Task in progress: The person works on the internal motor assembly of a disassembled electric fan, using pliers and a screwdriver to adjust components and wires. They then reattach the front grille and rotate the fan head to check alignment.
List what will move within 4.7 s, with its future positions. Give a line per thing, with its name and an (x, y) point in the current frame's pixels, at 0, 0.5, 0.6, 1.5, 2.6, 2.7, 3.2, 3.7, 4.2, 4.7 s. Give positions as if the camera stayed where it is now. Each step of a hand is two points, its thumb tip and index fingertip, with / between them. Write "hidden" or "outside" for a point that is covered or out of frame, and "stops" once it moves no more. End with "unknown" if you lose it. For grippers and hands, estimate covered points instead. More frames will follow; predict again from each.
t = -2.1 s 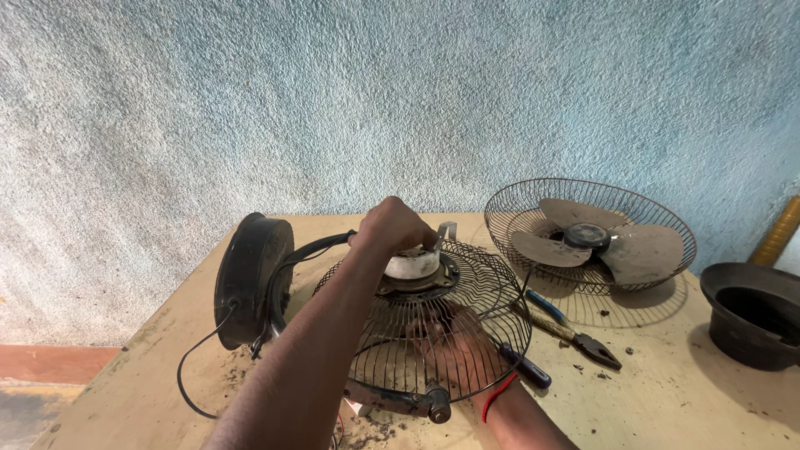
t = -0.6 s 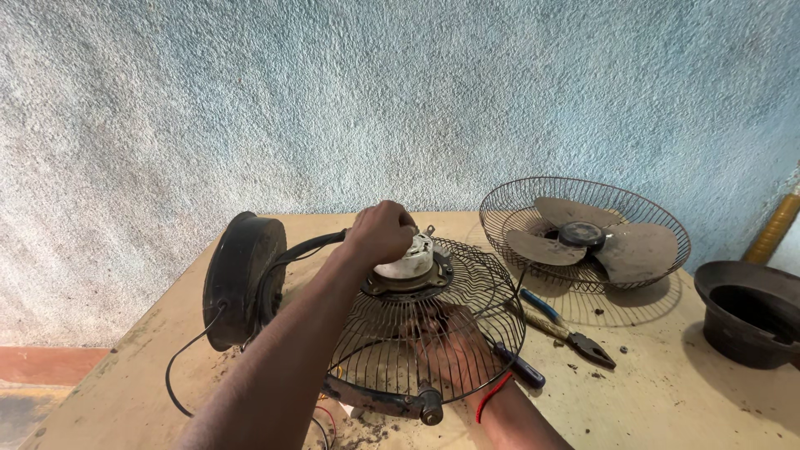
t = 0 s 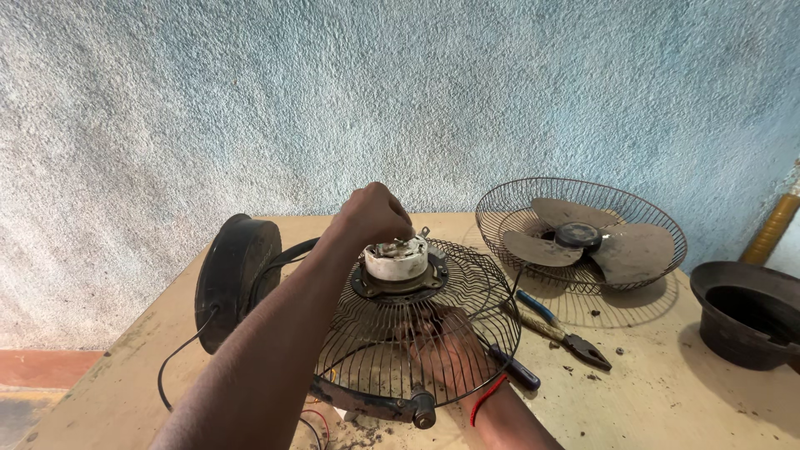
left hand: (405, 234)/(405, 227) (412, 212)/(419, 214) (409, 205)/(416, 206) (416, 244)/(401, 256) (388, 235)/(381, 234) (389, 239)/(390, 239) (390, 234)/(397, 225) (410, 246)/(414, 243) (403, 251)/(408, 254) (403, 238)/(421, 242)

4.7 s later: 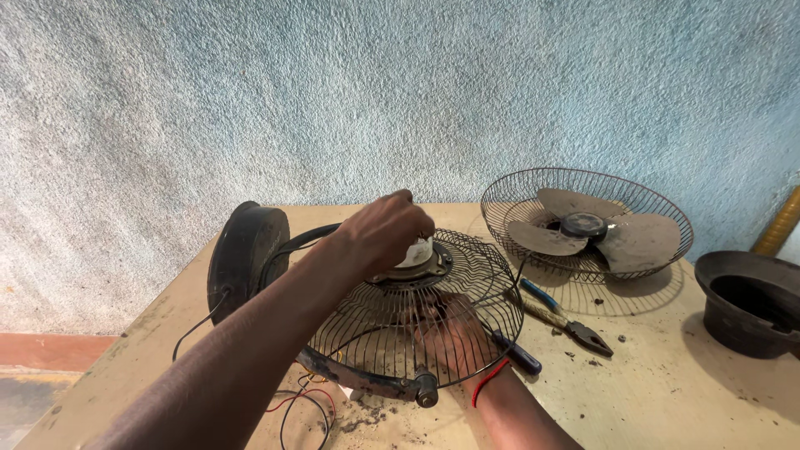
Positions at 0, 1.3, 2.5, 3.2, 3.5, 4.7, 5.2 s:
left hand: (407, 230)/(424, 235) (405, 230)/(423, 233) (414, 243)/(426, 240) (418, 245)/(423, 228) (412, 242)/(421, 238) (385, 214)/(401, 201) (396, 220)/(402, 210)

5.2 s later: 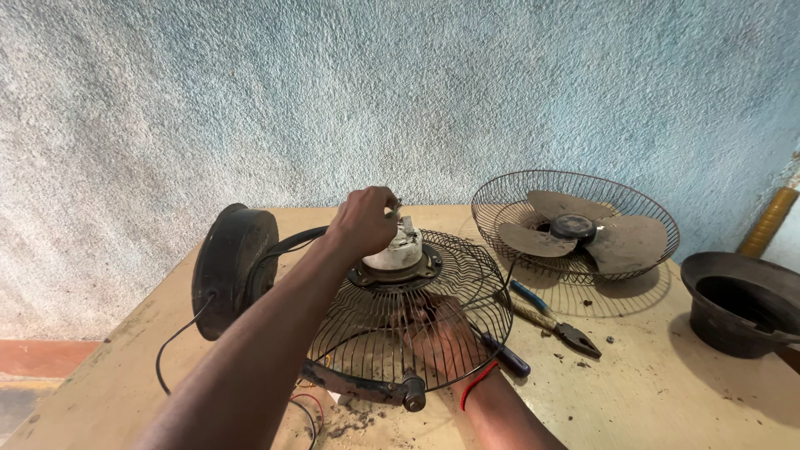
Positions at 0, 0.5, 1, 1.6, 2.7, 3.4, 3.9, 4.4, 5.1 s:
small metal linkage bracket: (406, 226) (405, 231) (390, 201) (398, 209) (408, 227) (404, 227) (399, 231) (400, 231) (408, 237)
left hand: (389, 217)/(395, 208) (409, 219)/(382, 228) (400, 192)/(386, 211) (415, 210)/(401, 228) (391, 229)/(388, 231) (394, 236)/(374, 235) (385, 204)/(360, 228) (386, 220)/(392, 216) (402, 237)/(406, 232)

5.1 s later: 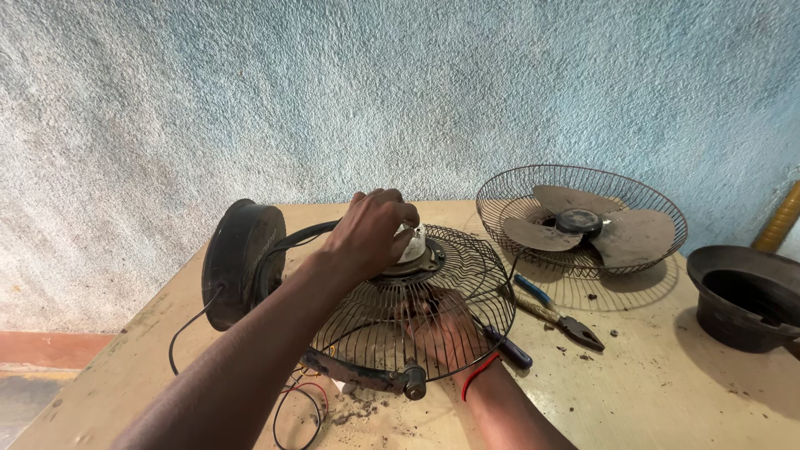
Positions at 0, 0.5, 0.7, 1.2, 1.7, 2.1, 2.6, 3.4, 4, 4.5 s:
left hand: (408, 230)/(412, 225) (407, 234)/(412, 232) (405, 233)/(412, 236) (408, 242)/(417, 231) (410, 234)/(414, 222) (409, 232)/(413, 219) (410, 233)/(415, 223) (402, 235)/(411, 236) (405, 257)/(416, 238) (399, 256)/(415, 238)

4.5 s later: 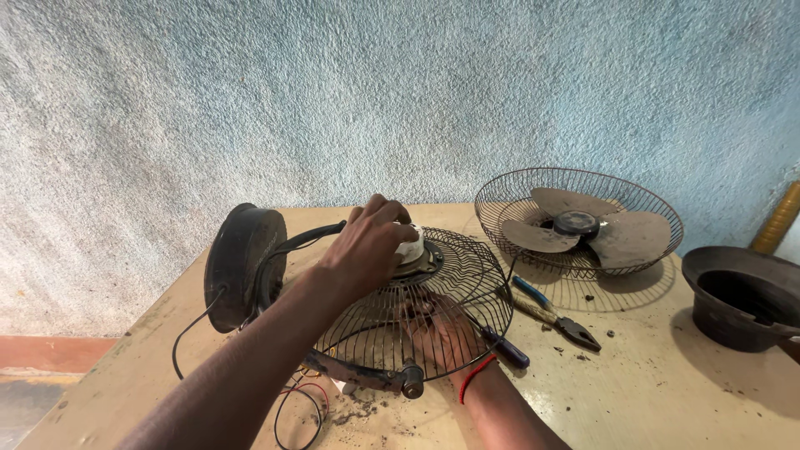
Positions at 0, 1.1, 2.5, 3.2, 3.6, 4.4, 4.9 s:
left hand: (399, 255)/(415, 238) (389, 266)/(413, 236) (388, 259)/(413, 232) (441, 245)/(435, 199) (573, 302)/(573, 297) (555, 282)/(558, 290) (414, 207)/(418, 207)

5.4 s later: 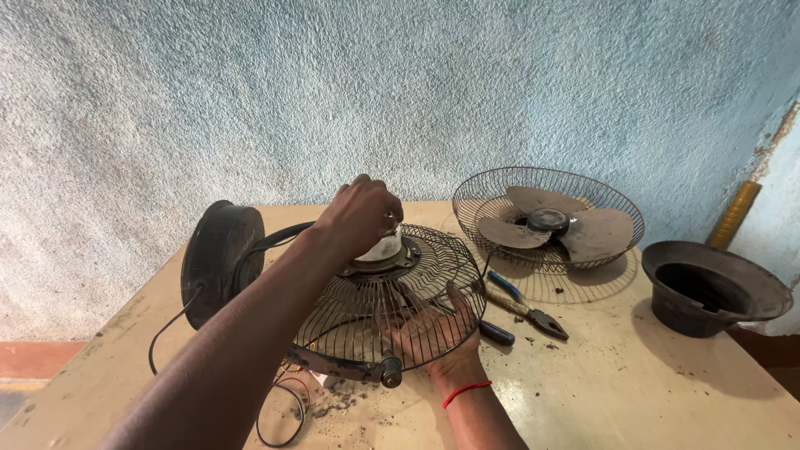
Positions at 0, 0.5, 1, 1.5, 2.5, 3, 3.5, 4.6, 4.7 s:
left hand: (391, 223)/(395, 220) (389, 228)/(394, 228) (391, 228)/(397, 226) (391, 223)/(403, 219) (397, 220)/(402, 215) (395, 223)/(405, 216) (386, 219)/(404, 215) (381, 399)/(369, 319) (381, 400)/(368, 326)
right hand: (451, 286)/(399, 283) (450, 283)/(398, 281) (452, 284)/(400, 281) (453, 280)/(399, 279) (454, 281)/(399, 280) (452, 283)/(398, 282) (452, 284)/(399, 281) (451, 310)/(436, 298) (465, 306)/(461, 307)

